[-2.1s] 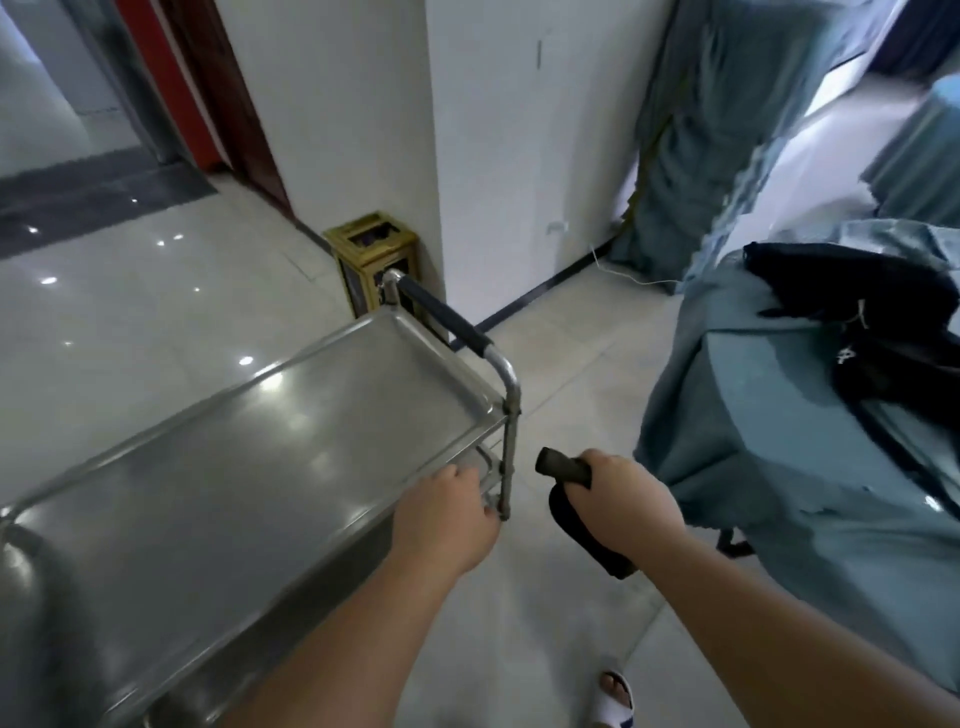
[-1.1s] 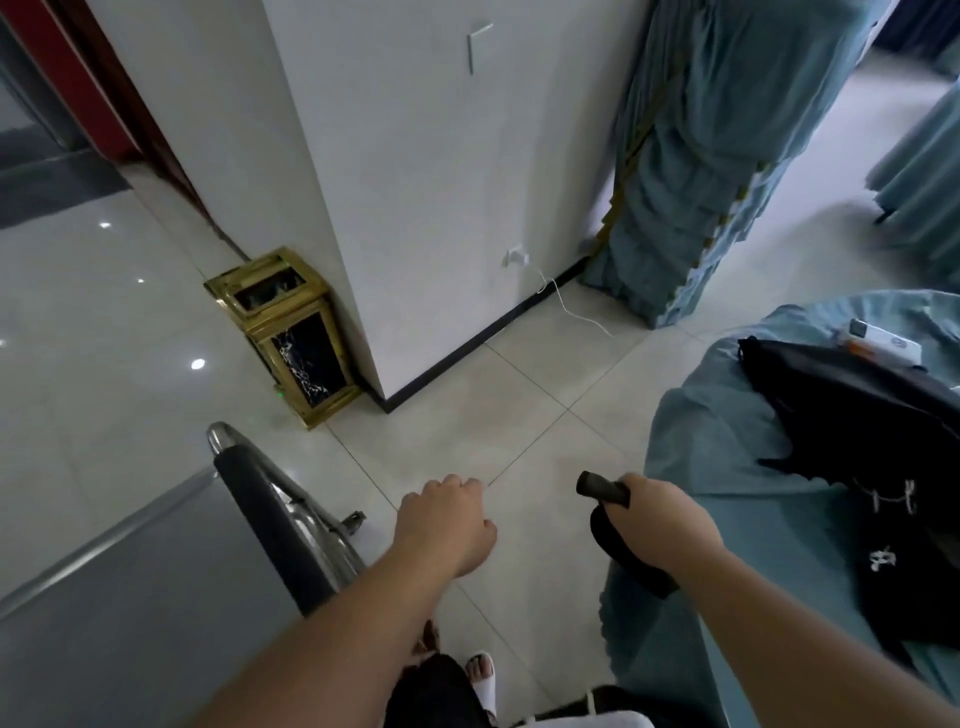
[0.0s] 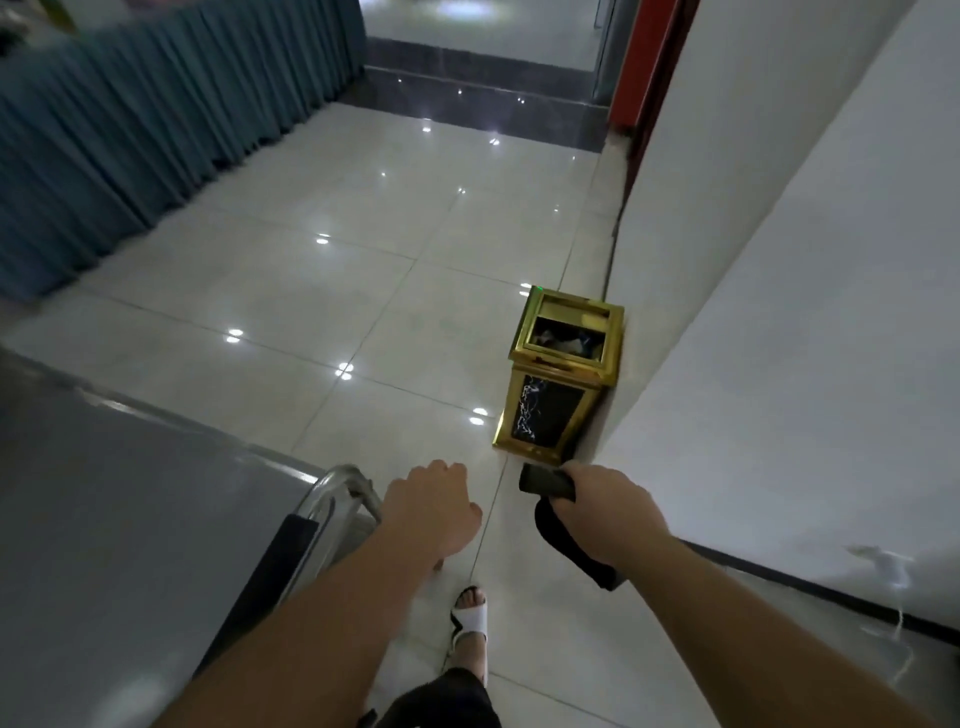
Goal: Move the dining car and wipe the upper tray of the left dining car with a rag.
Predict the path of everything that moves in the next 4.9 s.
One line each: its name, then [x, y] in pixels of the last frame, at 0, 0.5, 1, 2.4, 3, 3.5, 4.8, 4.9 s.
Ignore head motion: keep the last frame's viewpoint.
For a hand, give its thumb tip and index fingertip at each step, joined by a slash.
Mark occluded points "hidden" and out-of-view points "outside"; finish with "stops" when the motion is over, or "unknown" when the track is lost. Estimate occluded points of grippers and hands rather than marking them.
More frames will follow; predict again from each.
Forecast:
dark rag: [555, 521] [525, 351] [416, 263] [227, 303] [324, 330] [321, 394] [371, 547] [378, 557]
left hand: [471, 497]/[458, 483] [448, 345]/[434, 341] [348, 298]/[328, 304] [272, 333]/[270, 358] [367, 352]/[371, 377] [365, 398]/[372, 420] [408, 533]/[411, 548] [404, 538]/[417, 562]
right hand: [555, 493]/[558, 498] [523, 333]/[527, 336] [410, 248]/[415, 252] [210, 317]/[213, 311] [314, 346]/[318, 343] [316, 411]/[315, 401] [365, 551]/[363, 560] [371, 559]/[370, 570]

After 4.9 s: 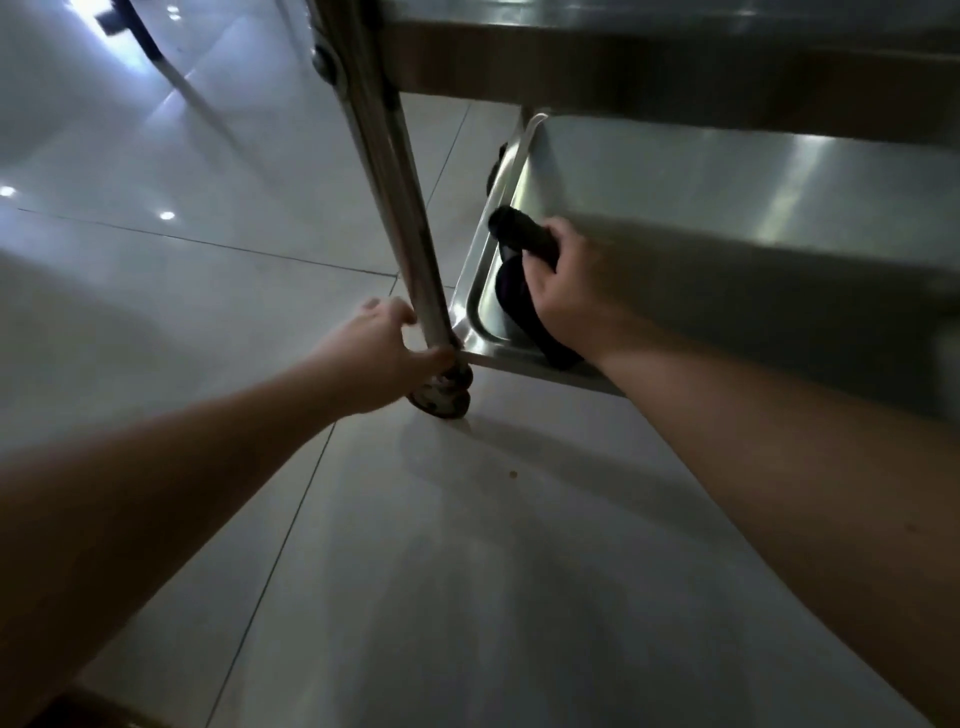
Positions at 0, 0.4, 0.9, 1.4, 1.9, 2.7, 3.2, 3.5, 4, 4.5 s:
dark rag: [518, 285] [474, 297] [713, 222] [610, 252] [480, 251] [495, 202] [604, 247] [532, 257] [663, 352] [817, 376]
left hand: [456, 349]/[423, 315] [458, 269]/[451, 275] [449, 275]/[438, 289] [450, 274]/[435, 287] [452, 275]/[442, 285] [453, 281]/[446, 292] [451, 274]/[449, 286] [449, 278]/[449, 281] [452, 286]/[426, 286] [680, 415]/[686, 392]
right hand: [527, 253]/[530, 252] [469, 316]/[453, 279] [683, 252]/[698, 234] [630, 288]/[620, 248] [495, 277]/[470, 236] [498, 223]/[484, 188] [617, 277]/[603, 239] [524, 286]/[526, 255] [676, 388]/[645, 338] [841, 428]/[812, 367]

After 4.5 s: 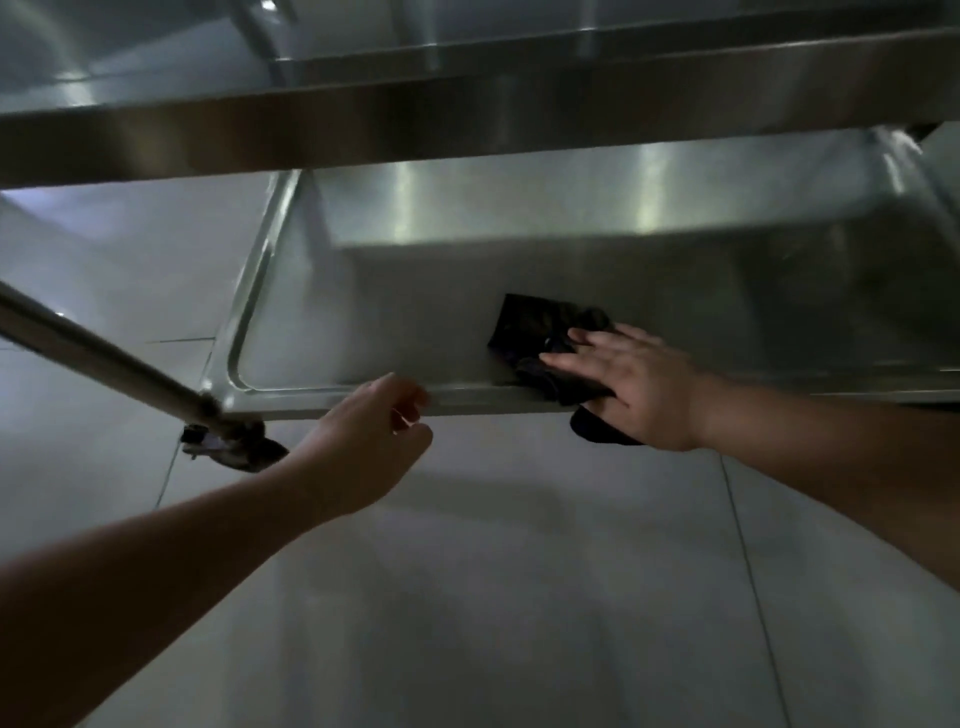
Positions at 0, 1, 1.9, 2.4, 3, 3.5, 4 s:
dark rag: [552, 353] [744, 321] [640, 296] [930, 262] [913, 244] [587, 271] [709, 216]
left hand: [426, 422]/[428, 398] [553, 357]/[505, 307] [546, 367]/[505, 311] [542, 365]/[504, 312] [543, 364]/[506, 311] [544, 369]/[506, 316] [551, 360]/[510, 302]
right hand: [582, 396]/[546, 346] [748, 363]/[743, 311] [669, 336]/[635, 291] [929, 267]/outside [912, 241]/[937, 223] [599, 300]/[579, 260] [685, 221]/[715, 206]

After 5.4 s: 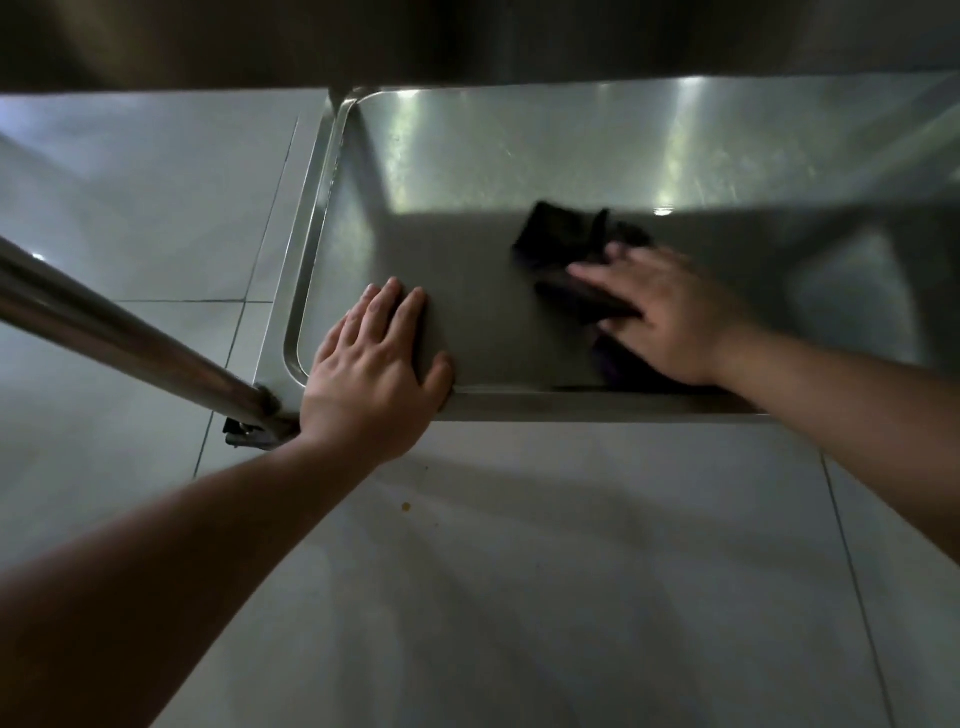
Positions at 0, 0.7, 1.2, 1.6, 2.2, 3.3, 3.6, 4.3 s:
dark rag: [588, 278] [521, 364] [559, 586] outside hidden hidden hidden hidden
left hand: [446, 349]/[413, 282] [446, 349]/[413, 285] [471, 565]/[436, 485] unknown
right hand: [604, 317]/[584, 267] [555, 423]/[536, 368] [615, 614]/[577, 594] unknown

